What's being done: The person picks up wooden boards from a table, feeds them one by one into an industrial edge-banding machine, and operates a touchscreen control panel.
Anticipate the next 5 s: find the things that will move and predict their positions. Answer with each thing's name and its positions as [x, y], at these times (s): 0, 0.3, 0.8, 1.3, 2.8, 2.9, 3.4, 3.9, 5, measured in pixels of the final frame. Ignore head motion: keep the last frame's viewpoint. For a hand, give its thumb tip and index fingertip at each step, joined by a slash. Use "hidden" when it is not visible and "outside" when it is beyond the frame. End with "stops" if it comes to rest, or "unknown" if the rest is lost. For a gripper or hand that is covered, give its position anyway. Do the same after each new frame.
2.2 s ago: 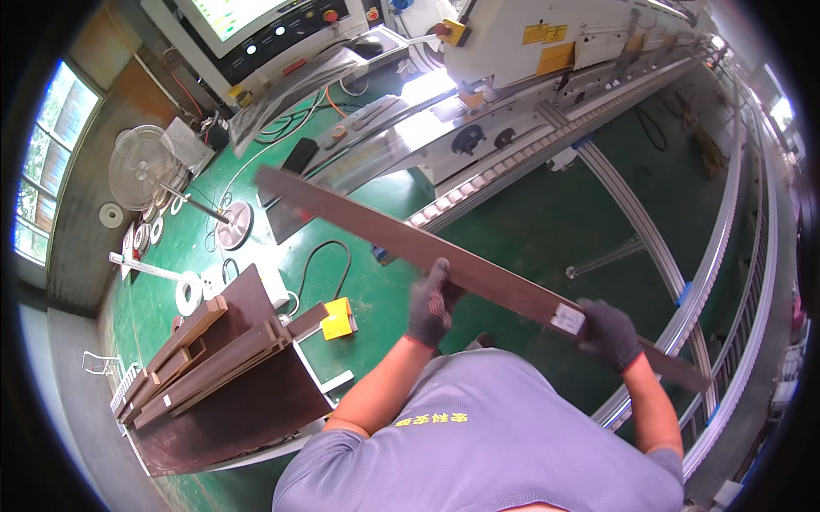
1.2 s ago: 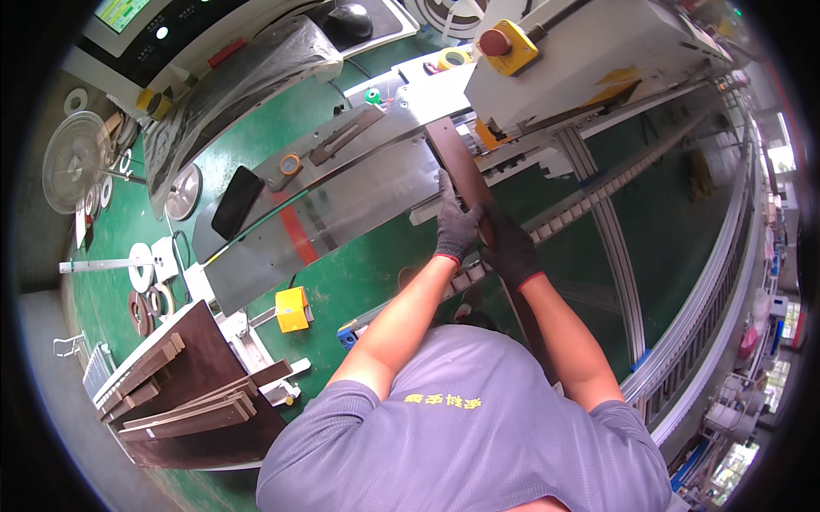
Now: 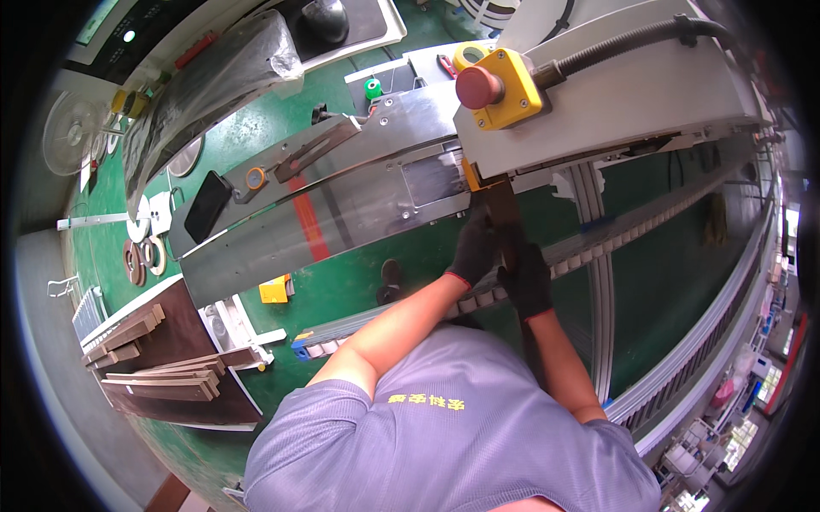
long narrow brown board: [518, 275] [541, 271] [592, 230] [717, 274] [717, 274] [717, 274] [717, 274] [717, 274] hidden
long narrow brown board: [156, 387] [156, 387] [156, 387] [162, 398] [454, 422] [468, 396] [469, 336] [456, 310] [559, 275]
left hand: [504, 231]/[498, 212] [541, 211]/[533, 185] [485, 196]/[463, 160] [209, 367]/[219, 369] [390, 349]/[411, 333] [393, 301]/[409, 291] [449, 245]/[418, 196] [455, 242]/[428, 194] [539, 218]/[532, 194]
right hand: [503, 269]/[516, 248] [532, 253]/[544, 232] [592, 230]/[611, 210] [303, 348]/[271, 329] [532, 417]/[535, 411] [530, 417]/[532, 414] [507, 393]/[517, 379] [452, 269]/[470, 231] [536, 239]/[546, 212]

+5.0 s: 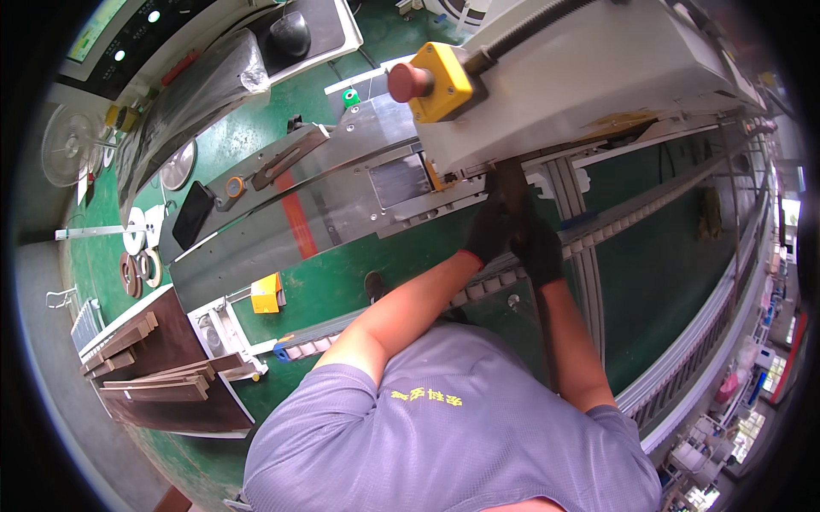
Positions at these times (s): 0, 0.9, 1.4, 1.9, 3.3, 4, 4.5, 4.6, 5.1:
long narrow brown board: [533, 271] [719, 270] [719, 270] [719, 270] [719, 270] [719, 270] hidden hidden hidden
long narrow brown board: [154, 390] [155, 398] [169, 401] [248, 426] [439, 330] [425, 306] [464, 283] [474, 279] [548, 261]
left hand: [514, 216]/[506, 192] [198, 395]/[209, 388] [284, 367]/[293, 361] [211, 387]/[218, 371] [429, 243]/[398, 197] [432, 252]/[398, 204] [465, 240]/[450, 206] [473, 240]/[464, 214] [537, 207]/[535, 191]
right hand: [512, 238]/[521, 210] [407, 283]/[403, 255] [234, 365]/[227, 345] [512, 370]/[522, 359] [442, 311]/[468, 275] [428, 275]/[439, 229] [457, 261]/[465, 235] [466, 258]/[473, 236] [528, 225]/[540, 186]

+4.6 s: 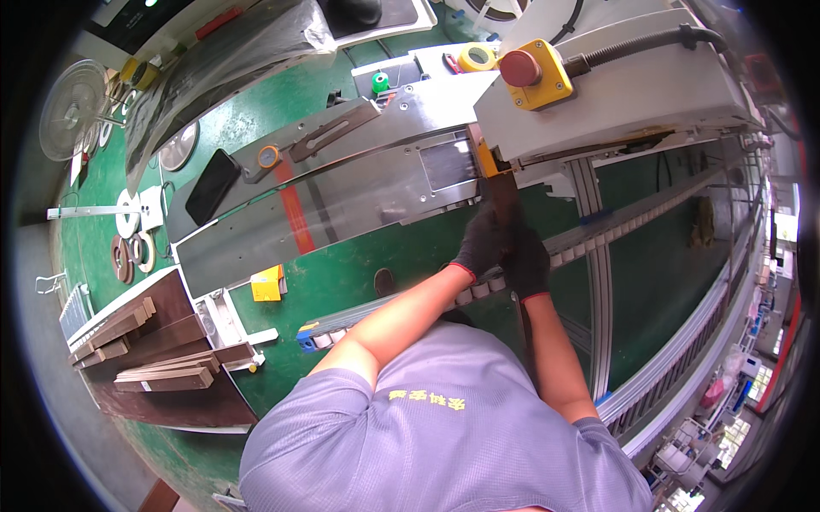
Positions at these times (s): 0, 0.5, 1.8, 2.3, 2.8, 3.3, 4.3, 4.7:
long narrow brown board: [515, 266] [568, 255] hidden hidden hidden [678, 453] hidden hidden
wider long brown board: hidden hidden [149, 369] [160, 360] [235, 352] [313, 444] [475, 321] [470, 312]
left hand: [508, 230]/[500, 205] [562, 204]/[561, 189] [272, 378]/[267, 368] [200, 360]/[198, 350] [219, 331]/[224, 317] [377, 398]/[396, 404] [438, 258]/[402, 216] [455, 232]/[426, 186]
right hand: [499, 248]/[508, 227] [553, 221]/[568, 185] [225, 311]/[201, 303] [273, 314]/[242, 298] [539, 304]/[510, 263] [495, 443]/[487, 397] [508, 413]/[524, 392] [448, 278]/[477, 237]

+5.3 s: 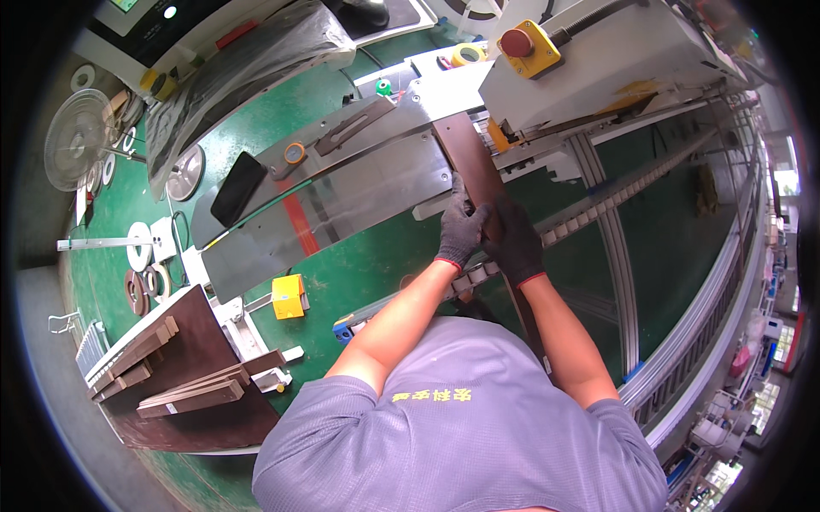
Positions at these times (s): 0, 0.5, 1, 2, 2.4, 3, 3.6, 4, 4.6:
wider long brown board: [505, 256] [525, 249] [565, 234] [718, 205] stops
short narrow brown board with holes: [190, 402] [190, 402] [190, 402] [190, 409] [188, 403] [224, 419] [443, 332] [530, 255] [498, 235]
left hand: [486, 208]/[458, 175] [503, 200]/[474, 168] [546, 182]/[525, 151] [234, 372]/[239, 377] [242, 366]/[247, 371] [304, 370]/[315, 350] [273, 265]/[286, 243] [489, 221]/[461, 189] [486, 209]/[456, 171]
right hand: [485, 236]/[501, 197] [505, 226]/[521, 190] [548, 204]/[562, 175] [565, 173]/[575, 151] [309, 345]/[273, 327] [307, 355]/[324, 339] [564, 309]/[562, 303] [550, 314]/[552, 313] [482, 234]/[492, 193]

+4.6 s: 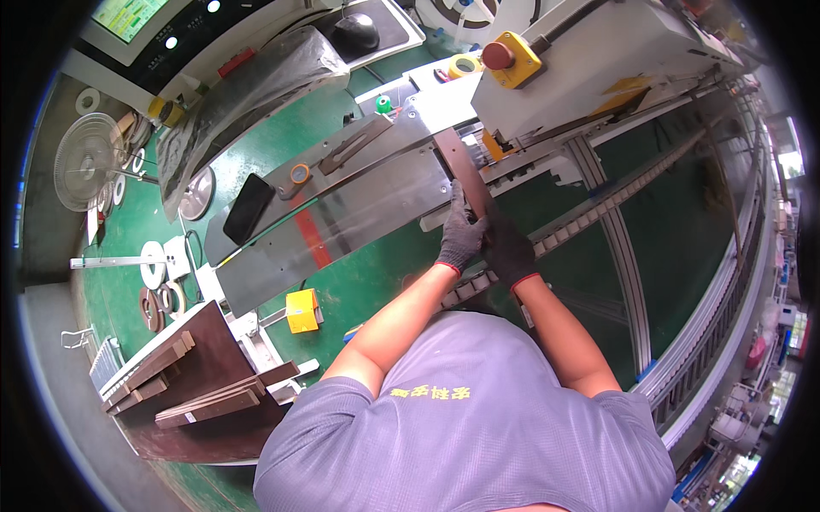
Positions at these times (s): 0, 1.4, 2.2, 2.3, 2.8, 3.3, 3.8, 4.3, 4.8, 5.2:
short narrow brown board with holes: [493, 243] [589, 201] [648, 251] [648, 251] [648, 251] [648, 251] [648, 251] [648, 251] hidden hidden
short narrow brown board with holes: [206, 410] [206, 410] [206, 410] [204, 407] [228, 400] [271, 385] [471, 286] [505, 254] [499, 245] [503, 231]
left hand: [486, 219]/[455, 183] [560, 177]/[533, 145] [254, 363]/[242, 375] [244, 381]/[248, 388] [303, 364]/[307, 356] [239, 391]/[243, 375] [418, 244]/[423, 240] [480, 212]/[453, 176] [480, 205]/[453, 174] [496, 206]/[465, 174]
right hand: [483, 243]/[491, 202] [556, 193]/[561, 159] [544, 190]/[550, 168] [503, 209]/[505, 185] [312, 357]/[295, 336] [417, 330]/[424, 316] [533, 327]/[533, 317] [523, 294]/[532, 270] [483, 233]/[485, 195] [492, 230]/[494, 198]

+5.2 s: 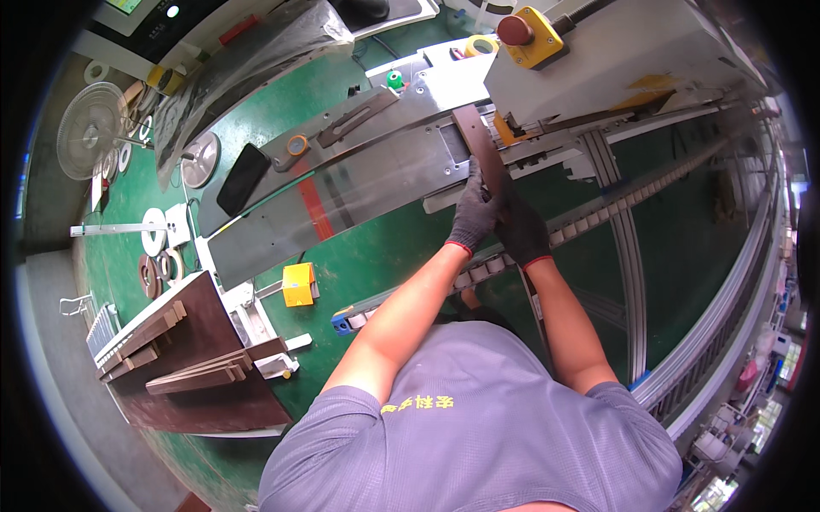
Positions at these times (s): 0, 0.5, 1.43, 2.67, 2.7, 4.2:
short narrow brown board with holes: [509, 220] [553, 222] [650, 191] hidden hidden hidden
narrow brown board: [191, 380] [191, 380] [191, 380] [213, 347] [209, 340] [507, 250]
left hand: [504, 193]/[474, 157] [541, 186]/[518, 152] [279, 292]/[277, 287] [345, 325]/[333, 312] [344, 324]/[334, 311] [494, 199]/[469, 158]
right hand: [497, 218]/[503, 185] [541, 206]/[546, 172] [592, 167]/[611, 151] [272, 360]/[268, 342] [275, 356]/[265, 337] [490, 236]/[504, 197]

